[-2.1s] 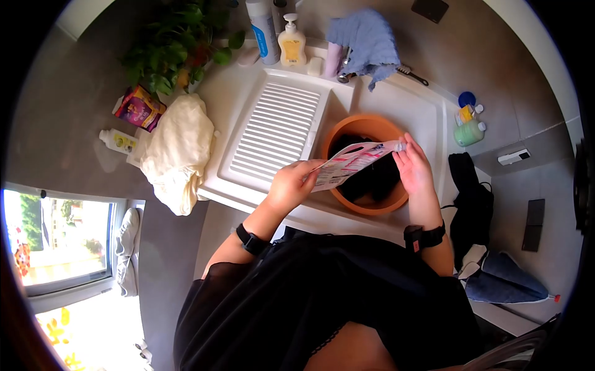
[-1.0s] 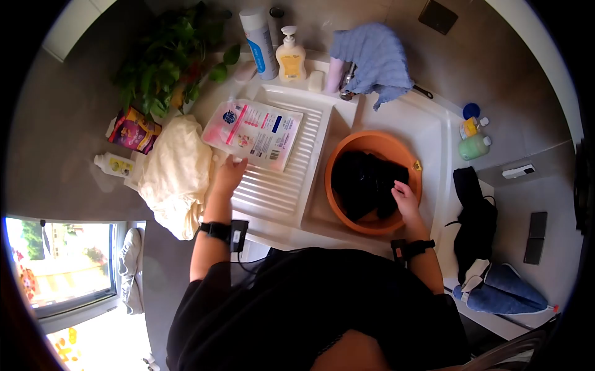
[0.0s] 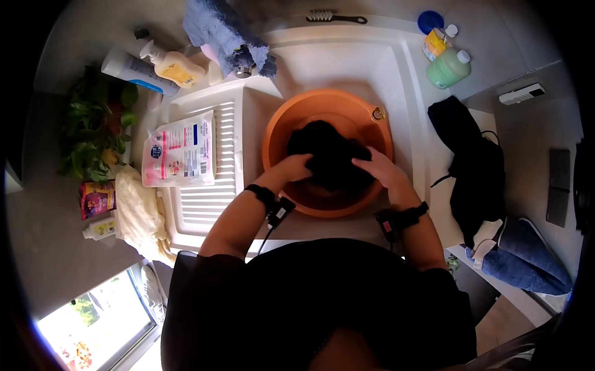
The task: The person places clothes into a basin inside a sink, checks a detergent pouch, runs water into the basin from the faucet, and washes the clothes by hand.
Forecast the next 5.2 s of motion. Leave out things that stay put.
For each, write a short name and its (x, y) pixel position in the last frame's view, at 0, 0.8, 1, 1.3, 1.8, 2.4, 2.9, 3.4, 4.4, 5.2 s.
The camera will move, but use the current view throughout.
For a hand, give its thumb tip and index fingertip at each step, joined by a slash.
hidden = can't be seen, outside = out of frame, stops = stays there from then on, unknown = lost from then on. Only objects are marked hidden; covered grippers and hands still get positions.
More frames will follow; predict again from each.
black garment: (330, 156) (324, 153) (324, 153) (324, 153) (329, 156) (310, 151) (311, 151) (310, 152) (313, 166) (312, 164)
left hand: (314, 176)/(316, 155) (252, 67)/(250, 67) (253, 70)/(248, 70) (247, 94)/(242, 82) (303, 125)/(309, 125) (290, 129)/(286, 115) (306, 130)/(306, 131) (288, 115)/(293, 111) (311, 142)/(309, 150) (296, 177)/(287, 125)
right hand: (353, 162)/(357, 150) (354, 160)/(363, 139) (354, 160)/(362, 139) (354, 160)/(362, 140) (350, 162)/(356, 152) (304, 124)/(298, 128) (314, 133)/(306, 137) (316, 165)/(320, 156) (314, 164)/(311, 162) (358, 141)/(348, 134)

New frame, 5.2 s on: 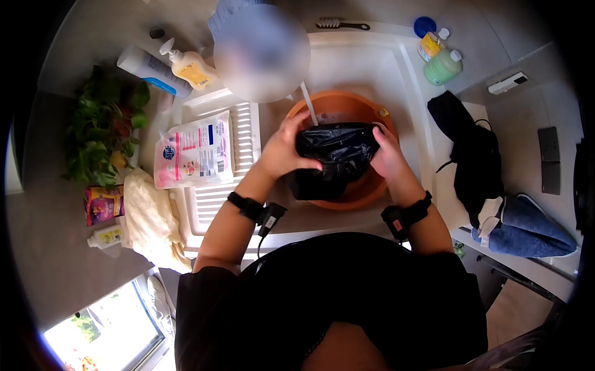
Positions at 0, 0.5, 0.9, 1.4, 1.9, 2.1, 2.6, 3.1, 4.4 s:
left hand: (322, 166)/(313, 118) (337, 161)/(331, 125) (348, 152)/(343, 150) (309, 117)/(310, 113) (351, 156)/(344, 153) (336, 142)/(332, 151) (354, 167)/(349, 161) (338, 168)/(336, 140) (286, 168)/(292, 142)
right hand: (374, 132)/(364, 127) (372, 127)/(353, 122) (350, 135)/(343, 140) (346, 118)/(343, 115) (350, 142)/(343, 146) (340, 154)/(339, 154) (355, 143)/(341, 151) (349, 166)/(356, 160) (383, 180)/(383, 156)

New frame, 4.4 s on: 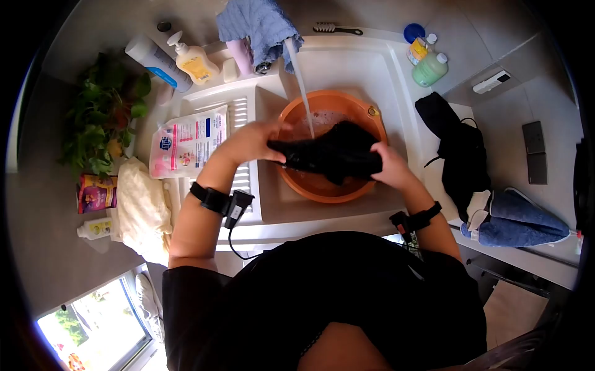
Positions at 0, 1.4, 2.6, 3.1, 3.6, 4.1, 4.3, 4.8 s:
black garment: (335, 154) (338, 136) (333, 149) (328, 149) (329, 150) (332, 151) (326, 149) (326, 149)
left hand: (282, 155)/(288, 131) (263, 148)/(266, 121) (320, 164)/(316, 115) (307, 143)/(305, 116) (346, 154)/(340, 150) (315, 146)/(312, 138) (306, 134)/(313, 127) (305, 142)/(298, 115)
right hand: (373, 172)/(374, 149) (406, 131)/(411, 119) (370, 125)/(343, 125) (364, 132)/(351, 126) (347, 141)/(336, 142) (364, 129)/(370, 121) (338, 157)/(343, 152) (375, 136)/(367, 125)

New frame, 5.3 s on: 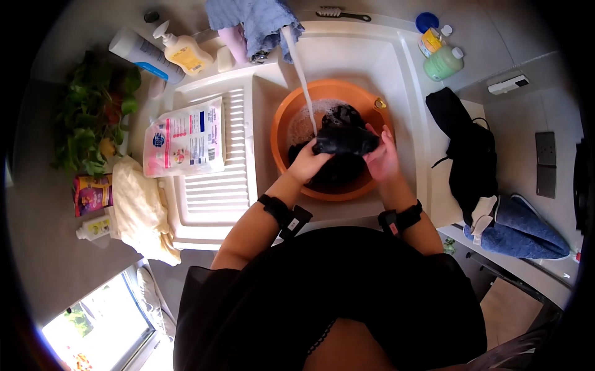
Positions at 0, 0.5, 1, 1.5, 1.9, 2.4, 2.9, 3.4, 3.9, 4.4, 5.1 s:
left hand: (338, 153)/(335, 137) (351, 165)/(346, 157) (305, 128)/(302, 127) (270, 71)/(270, 59) (321, 178)/(322, 149) (316, 131)/(306, 119) (339, 134)/(330, 108) (334, 119)/(331, 104) (356, 131)/(351, 127) (329, 127)/(318, 101) (359, 145)/(351, 127)
right hand: (387, 132)/(375, 122) (354, 128)/(342, 131) (353, 133)/(341, 131) (364, 137)/(357, 135) (364, 141)/(352, 136) (381, 113)/(381, 107) (353, 113)/(355, 113) (364, 108)/(357, 113) (354, 112)/(345, 117) (344, 130)/(358, 119) (365, 121)/(345, 123)

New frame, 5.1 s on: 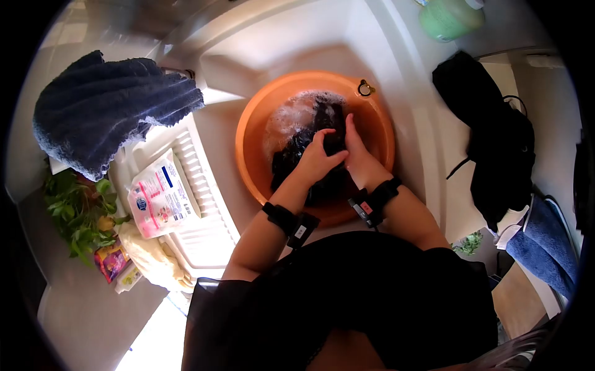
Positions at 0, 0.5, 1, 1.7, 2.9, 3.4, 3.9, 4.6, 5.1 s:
black garment: (316, 154) (315, 154) (314, 139) (322, 149) (319, 154) (318, 157) (313, 144) (315, 146) (313, 149)
left hand: (346, 155)/(333, 129) (300, 139)/(290, 135) (330, 170)/(333, 131) (343, 156)/(336, 135) (319, 133)/(319, 99) (345, 145)/(338, 132) (296, 143)/(277, 112) (307, 124)/(300, 100) (319, 133)/(315, 124)
right hand: (351, 114)/(327, 120) (335, 111)/(325, 117) (340, 117)/(352, 105) (347, 109)/(321, 117) (333, 122)/(338, 110) (341, 111)/(330, 119) (335, 116)/(346, 103) (340, 114)/(340, 121) (325, 118)/(312, 121)

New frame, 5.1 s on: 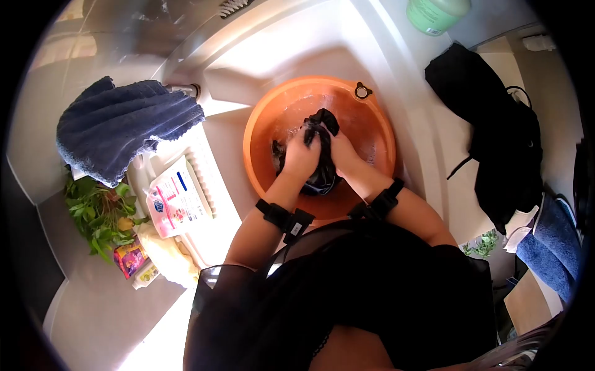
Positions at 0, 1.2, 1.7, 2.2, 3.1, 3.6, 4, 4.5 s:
black garment: (314, 153) (321, 155) (323, 163) (327, 162) (328, 149) (328, 159) (319, 155) (328, 162)
left hand: (319, 137)/(315, 129) (312, 147)/(303, 113) (335, 154)/(329, 138) (298, 181)/(285, 159) (323, 153)/(300, 121) (336, 154)/(331, 143) (295, 152)/(285, 147) (333, 162)/(311, 130)
right hand: (325, 122)/(313, 126) (330, 131)/(346, 112) (335, 122)/(320, 128) (375, 122)/(367, 125) (322, 115)/(323, 112) (324, 118)/(316, 126) (338, 115)/(338, 116) (352, 146)/(336, 130)

